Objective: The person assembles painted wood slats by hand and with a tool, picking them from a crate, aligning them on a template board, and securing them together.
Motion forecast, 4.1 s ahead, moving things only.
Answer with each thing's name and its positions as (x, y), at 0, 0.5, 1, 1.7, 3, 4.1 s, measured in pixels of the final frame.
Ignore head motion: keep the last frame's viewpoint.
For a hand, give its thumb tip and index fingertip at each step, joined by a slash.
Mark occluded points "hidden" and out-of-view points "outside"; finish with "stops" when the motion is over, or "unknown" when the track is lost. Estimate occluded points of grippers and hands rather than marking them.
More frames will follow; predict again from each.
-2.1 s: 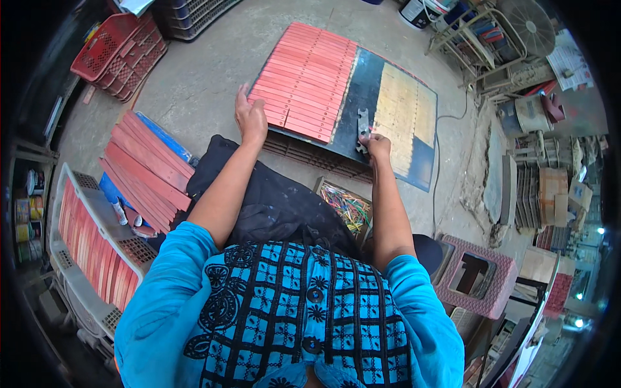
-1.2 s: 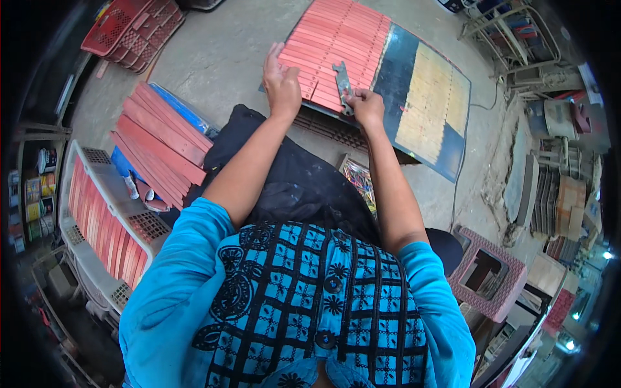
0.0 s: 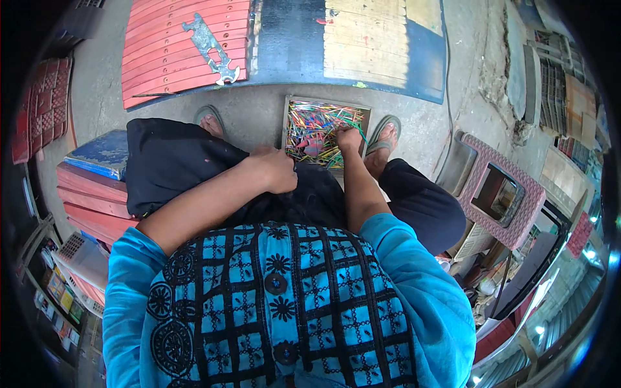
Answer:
flat metal wrench: (210, 48) (210, 48) (210, 48) (210, 48) (216, 16) (509, 130)
thin metal pin: hidden hidden hidden (327, 109) (83, 105) outside
left hand: (293, 177)/(281, 168) (297, 172)/(285, 167) (296, 168)/(284, 166) (328, 125)/(330, 122) (76, 107)/(89, 84) outside
right hand: (339, 131)/(342, 132) (336, 120)/(339, 127) (324, 131)/(325, 131) (345, 133)/(342, 135) (232, 29)/(241, 28) (502, 152)/(494, 128)

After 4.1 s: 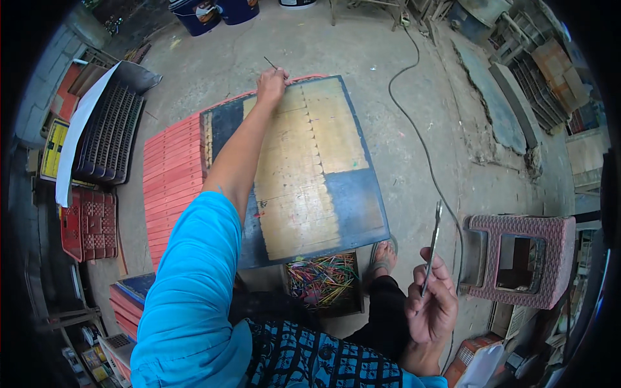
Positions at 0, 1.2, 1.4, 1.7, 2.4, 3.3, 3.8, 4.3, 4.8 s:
flat metal wrench: (432, 249) (344, 152) (319, 68) (297, 43) (311, 45) (322, 44) (406, 90) (309, 37) (321, 30)
thin metal pin: (271, 64) (289, 66) (292, 65) (291, 65) (294, 66) stops
left hand: (278, 70)/(285, 76) (291, 75)/(290, 79) (293, 75)/(293, 79) (293, 75)/(293, 80) (296, 75)/(297, 81) stops
right hand: (434, 274)/(424, 250) (373, 161)/(370, 161) (343, 77)/(338, 85) (321, 41)/(322, 48) (332, 44)/(334, 51) (331, 46)/(338, 53) (433, 100)/(428, 108) (333, 39)/(332, 48) (340, 40)/(339, 47)

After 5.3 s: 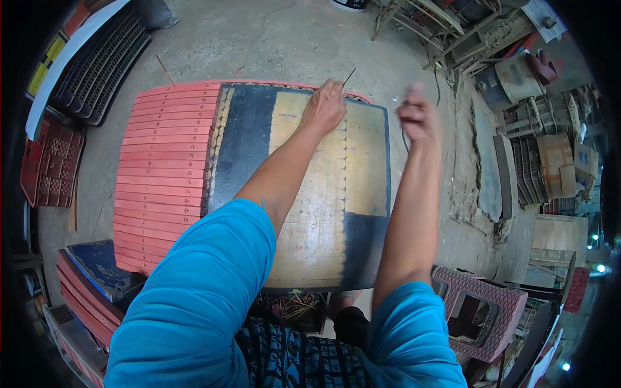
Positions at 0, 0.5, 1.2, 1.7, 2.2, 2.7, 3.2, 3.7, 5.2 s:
flat metal wrench: (417, 93) (430, 137) (199, 302) (173, 257) (177, 246) (172, 242) stops
right hand: (403, 88)/(405, 91) (447, 171)/(445, 176) (284, 249)/(284, 246) (235, 213)/(236, 211) (240, 207)/(245, 196) (260, 201)/(270, 195) (310, 207)/(315, 204) (316, 217)/(317, 216) outside

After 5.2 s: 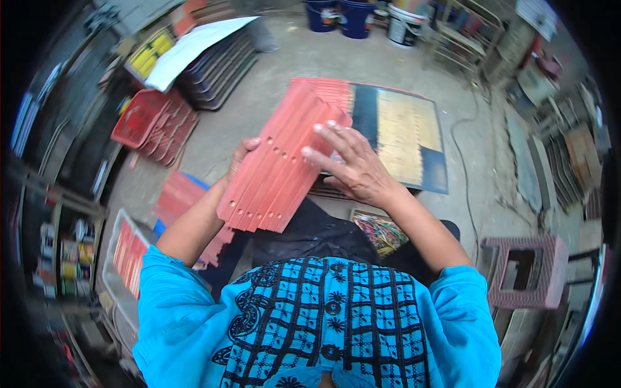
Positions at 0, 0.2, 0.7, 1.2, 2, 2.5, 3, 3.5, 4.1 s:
wide stack of pink slats: (281, 158) (341, 173) (401, 173) (400, 165) (406, 162) (406, 163) (406, 162) (407, 123) (407, 110)
left hand: (250, 140)/(293, 141) (345, 150)/(368, 164) (416, 150)/(424, 164) (406, 136)/(413, 150) (386, 153)/(379, 133) (377, 176)/(381, 140) (378, 171)/(377, 136) (385, 129)/(379, 103) (387, 113)/(381, 89)
right hand: (333, 176)/(309, 151) (375, 190)/(351, 173) (421, 192)/(415, 157) (412, 184)/(414, 149) (418, 188)/(439, 155) (434, 157)/(442, 148) (425, 184)/(441, 154) (427, 142)/(438, 120) (429, 123)/(437, 108)

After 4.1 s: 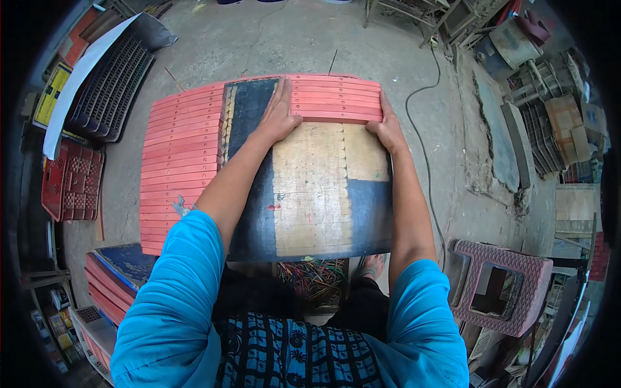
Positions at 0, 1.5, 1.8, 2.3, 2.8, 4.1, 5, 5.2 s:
left hand: (298, 116)/(284, 78) (289, 88)/(278, 75) (287, 87)/(278, 74) stops
right hand: (370, 122)/(383, 92) (394, 85)/(382, 84) (389, 84)/(378, 85) (403, 86)/(384, 82) (403, 89)/(388, 86) (366, 105)/(379, 90) (380, 123)/(385, 116) (380, 123)/(383, 121)

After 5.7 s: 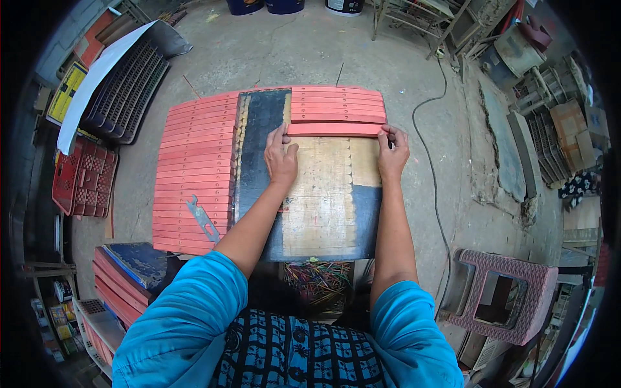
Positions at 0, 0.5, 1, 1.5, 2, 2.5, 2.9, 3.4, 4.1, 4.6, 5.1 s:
wide stack of pink slats: (337, 110) (337, 110) (337, 110) (336, 109) (321, 112) (315, 122) stops
small stack of pink slats: hidden hidden hidden hidden hidden (107, 367) (107, 367) (107, 367) (100, 359) (100, 356) (106, 368)
left hand: (293, 145)/(286, 127) (294, 146)/(287, 127) (295, 146)/(289, 125) (295, 145)/(289, 125) (310, 140)/(293, 116) unknown
right hand: (382, 138)/(387, 126) (381, 137)/(388, 126) (384, 133)/(389, 122) (386, 135)/(388, 122) (390, 139)/(401, 124) (433, 156)/(450, 142) (421, 185)/(461, 173) (227, 245)/(276, 208) (251, 210)/(285, 164) (215, 238)/(238, 200) (157, 249)/(152, 212)

